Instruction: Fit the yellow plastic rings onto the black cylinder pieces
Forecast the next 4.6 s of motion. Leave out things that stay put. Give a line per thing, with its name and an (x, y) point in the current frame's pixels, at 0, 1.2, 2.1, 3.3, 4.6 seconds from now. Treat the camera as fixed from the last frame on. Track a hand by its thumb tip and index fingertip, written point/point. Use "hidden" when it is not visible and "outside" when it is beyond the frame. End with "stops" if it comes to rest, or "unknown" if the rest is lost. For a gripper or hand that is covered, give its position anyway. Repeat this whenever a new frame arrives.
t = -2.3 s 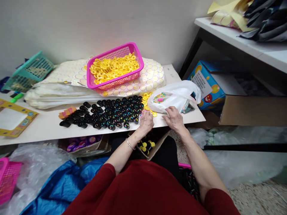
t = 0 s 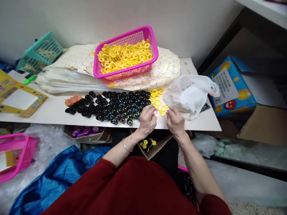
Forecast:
left hand: (152, 114)/(157, 110) (148, 127)/(152, 126) (143, 120)/(141, 116) (161, 124)/(161, 117) (156, 116)/(157, 118)
right hand: (169, 114)/(165, 111) (160, 105)/(165, 105) (166, 116)/(164, 113) unknown

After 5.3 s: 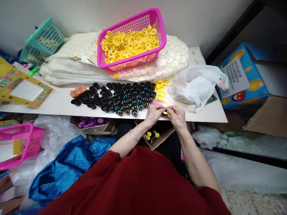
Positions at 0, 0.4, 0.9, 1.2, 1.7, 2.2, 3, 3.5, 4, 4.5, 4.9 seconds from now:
black cylinder piece: (164, 113) (165, 113) (165, 114) (165, 115) (166, 114) (165, 117) (177, 143) (174, 142) (171, 140) stops
yellow plastic ring: (166, 113) (167, 112) (166, 112) (166, 113) (167, 111) (168, 115) (180, 144) (179, 145) (176, 141) stops
left hand: (166, 108)/(166, 110) (166, 108)/(166, 109) (166, 108)/(166, 110) (166, 107)/(166, 110) (167, 106)/(164, 111) (173, 122)/(170, 114) (182, 148)/(179, 145) (178, 148)/(180, 139) (170, 139)/(173, 138) (176, 144)/(174, 139) (173, 145)/(175, 136)
right hand: (167, 108)/(165, 110) (166, 107)/(167, 110) (165, 107)/(166, 110) (165, 106)/(166, 109) (166, 106)/(168, 110) (175, 109)/(168, 112) (177, 147)/(176, 130) (180, 149)/(175, 132) (173, 147)/(176, 137) (174, 144)/(173, 137) (175, 144)/(174, 136)

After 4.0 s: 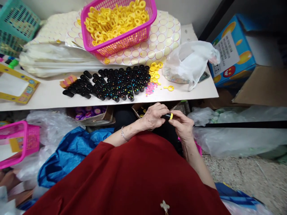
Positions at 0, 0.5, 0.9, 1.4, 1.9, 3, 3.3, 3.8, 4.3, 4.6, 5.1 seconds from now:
black cylinder piece: (167, 116) (167, 116) (166, 114) (168, 118) (163, 119) (162, 134) (161, 130) (161, 123) (164, 126) (167, 121) (163, 118)
yellow plastic ring: (171, 116) (171, 116) (172, 115) (171, 118) (168, 121) (165, 129) (165, 131) (166, 123) (168, 126) (170, 121) (166, 118)
left hand: (166, 116)/(169, 115) (172, 119)/(170, 116) (169, 119)/(170, 112) (168, 122)/(169, 116) (165, 125)/(167, 116) (168, 137)/(167, 137) (168, 139)/(171, 131) (164, 130)/(165, 121) (165, 130)/(167, 126) (166, 125)/(168, 121) (164, 118)/(163, 116)
right hand: (169, 121)/(171, 113) (170, 119)/(168, 113) (171, 119)/(169, 112) (170, 115)/(169, 118) (167, 120)/(162, 114) (162, 135)/(159, 128) (166, 127)/(160, 125) (163, 127)/(163, 120) (166, 128)/(166, 123) (167, 124)/(168, 119) (164, 121)/(164, 116)

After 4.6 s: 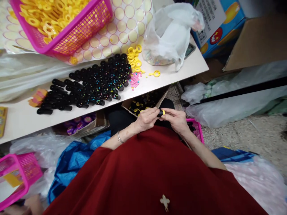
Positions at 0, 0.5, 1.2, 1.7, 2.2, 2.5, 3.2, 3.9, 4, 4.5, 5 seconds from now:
black cylinder piece: (160, 113) (155, 110) (155, 115) (169, 134) (157, 124) (153, 113) (144, 106) hidden hidden hidden hidden
yellow plastic ring: (163, 112) (159, 110) (157, 117) (169, 138) hidden hidden hidden hidden hidden hidden hidden
black cylinder piece: hidden hidden hidden hidden hidden hidden hidden (115, 94) (117, 94) (127, 97) (129, 96)
left hand: (160, 117)/(162, 112) (156, 110)/(156, 108) (153, 114)/(154, 108) (171, 133)/(165, 125) (163, 133)/(160, 124) (159, 120)/(155, 113) (149, 112)/(145, 104) (119, 98)/(117, 94) (119, 98)/(118, 94) (129, 98)/(127, 92) (132, 96)/(129, 92)
right hand: (161, 115)/(161, 109) (157, 113)/(156, 108) (151, 121)/(153, 107) (165, 141)/(163, 130) (158, 129)/(157, 121) (151, 116)/(151, 112) (142, 108)/(144, 102) (148, 106)/(147, 105) (147, 95)/(147, 96) (135, 89)/(135, 91) (142, 85)/(140, 88)

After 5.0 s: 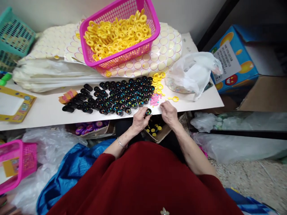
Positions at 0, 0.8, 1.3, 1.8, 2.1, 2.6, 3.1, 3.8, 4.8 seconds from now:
black cylinder piece: (148, 112) (162, 107) stops
yellow plastic ring: (175, 99) (175, 99) (175, 99) (175, 99) (175, 99) (175, 98) (171, 94) (181, 100) (166, 107)
left hand: (151, 114)/(149, 109) (165, 111)/(164, 106) (165, 110)/(164, 108) (164, 110)/(164, 109) (165, 110)/(164, 108) (164, 111)/(163, 108) (164, 111)/(163, 108) (166, 111)/(165, 105) (165, 110)/(165, 107)
right hand: (162, 106)/(159, 108) (171, 105)/(169, 107) (165, 106)/(163, 108) (163, 106)/(162, 110) (171, 103)/(170, 103) (173, 99)/(172, 98) (173, 92)/(169, 93) (178, 101)/(180, 102) (164, 109)/(164, 104)

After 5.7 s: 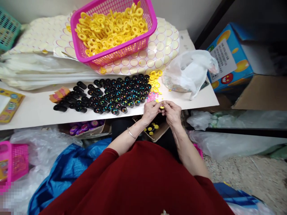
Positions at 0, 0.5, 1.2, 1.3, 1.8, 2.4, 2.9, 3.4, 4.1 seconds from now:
black cylinder piece: (161, 110) (160, 110) (164, 127) (162, 129) (162, 134) (158, 133) hidden hidden hidden
yellow plastic ring: (162, 107) (161, 107) (167, 128) (167, 132) (165, 137) (161, 134) hidden hidden hidden
black cylinder piece: hidden hidden hidden hidden hidden hidden hidden (137, 111) (149, 108)
left hand: (164, 101)/(161, 109) (163, 100)/(159, 107) (170, 137)/(171, 126) (169, 139)/(171, 130) (166, 143)/(169, 136) (161, 140)/(165, 132) (129, 111)/(122, 106) (139, 113)/(138, 108) (155, 111)/(150, 105)
right hand: (163, 102)/(162, 102) (161, 101)/(163, 105) (171, 123)/(167, 121) (168, 130)/(167, 125) (164, 141)/(160, 130) (159, 136)/(156, 127) (150, 126)/(151, 122) (152, 125)/(151, 121) (160, 93)/(158, 93)

